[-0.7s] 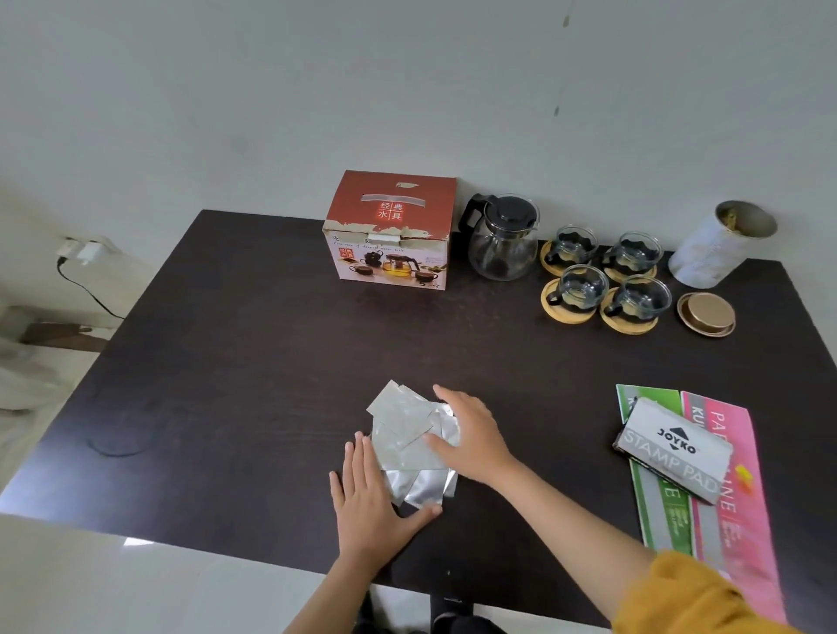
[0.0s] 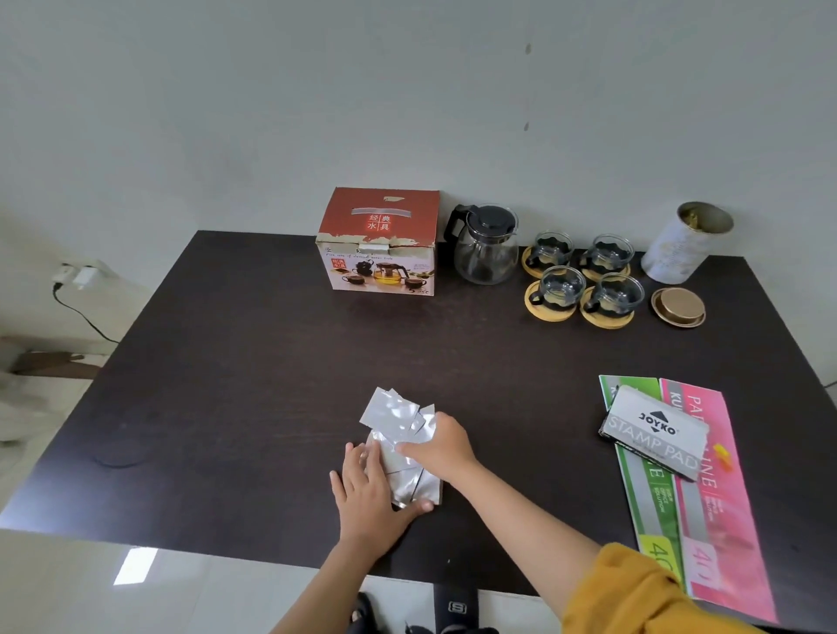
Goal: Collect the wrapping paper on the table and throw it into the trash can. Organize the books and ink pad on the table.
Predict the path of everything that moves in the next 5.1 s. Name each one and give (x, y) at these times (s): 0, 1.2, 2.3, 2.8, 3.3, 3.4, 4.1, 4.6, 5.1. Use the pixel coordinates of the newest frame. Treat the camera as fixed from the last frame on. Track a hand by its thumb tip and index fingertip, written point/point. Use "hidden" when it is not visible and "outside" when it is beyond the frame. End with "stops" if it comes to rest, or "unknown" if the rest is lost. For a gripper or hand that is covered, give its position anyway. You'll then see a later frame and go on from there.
silver foil wrappers: (403, 446) (460, 462) outside outside outside outside hidden hidden hidden
pink Paperline receipt book: (715, 490) (715, 490) (715, 490) (715, 490) (715, 490) (715, 490) (715, 490) (709, 494) (687, 488)
green Paperline receipt book: (647, 484) (647, 484) (647, 484) (647, 484) (647, 484) (647, 484) (647, 484) (645, 484) (627, 478)
Joyko stamp pad box: (655, 430) (655, 430) (655, 430) (655, 430) (655, 430) (655, 430) (655, 430) (655, 430) (636, 426)
left hand: (435, 498)/(370, 437) (455, 456)/(450, 446) outside outside outside outside outside (678, 524)/(627, 503) (694, 525)/(625, 470)
right hand: (397, 447)/(416, 435) (470, 455)/(491, 452) outside outside outside outside outside (741, 509)/(743, 487) (696, 495)/(702, 454)

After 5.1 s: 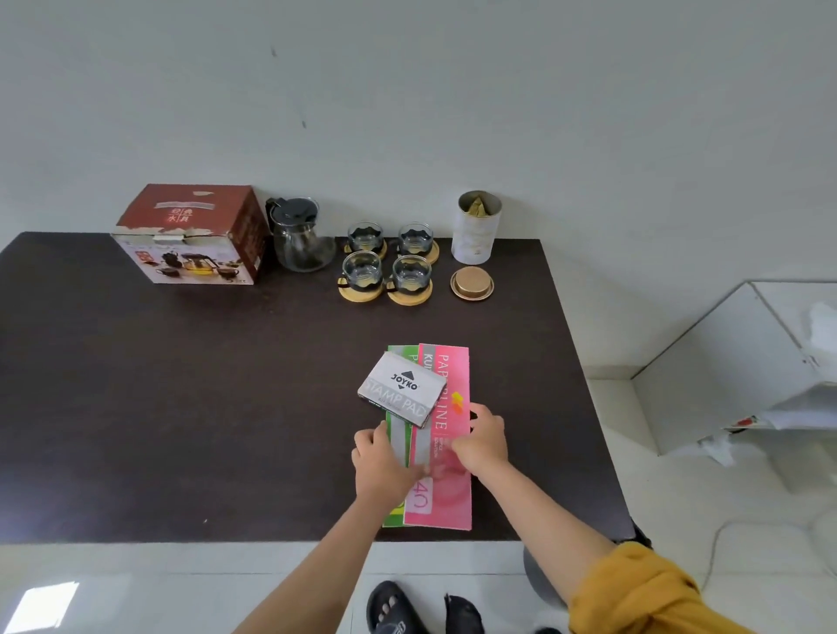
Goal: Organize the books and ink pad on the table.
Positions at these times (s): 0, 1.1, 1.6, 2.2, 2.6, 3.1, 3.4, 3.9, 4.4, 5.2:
pink Paperline receipt book: (441, 435) (415, 435) (412, 435) (413, 438) (409, 437) (410, 436) (409, 433) (480, 395) (532, 324) (531, 300)
Joyko stamp pad box: (403, 386) (376, 389) (376, 389) (410, 371) (413, 378) (413, 377) (411, 375) (475, 339) (528, 273) (523, 250)
left hand: (433, 464)/(390, 425) (415, 470)/(393, 428) (370, 408)/(318, 410) (392, 388)/(366, 349) (391, 383)/(395, 387) (395, 380)/(397, 385) (393, 380)/(393, 383) (463, 340)/(465, 340) (517, 276)/(516, 274) (522, 255)/(514, 250)
right hand: (447, 441)/(462, 406) (423, 442)/(435, 403) (428, 387)/(434, 374) (450, 380)/(438, 374) (437, 374)/(440, 381) (435, 380)/(431, 384) (436, 382)/(427, 382) (498, 340)/(496, 333) (549, 279)/(542, 274) (541, 252)/(539, 262)

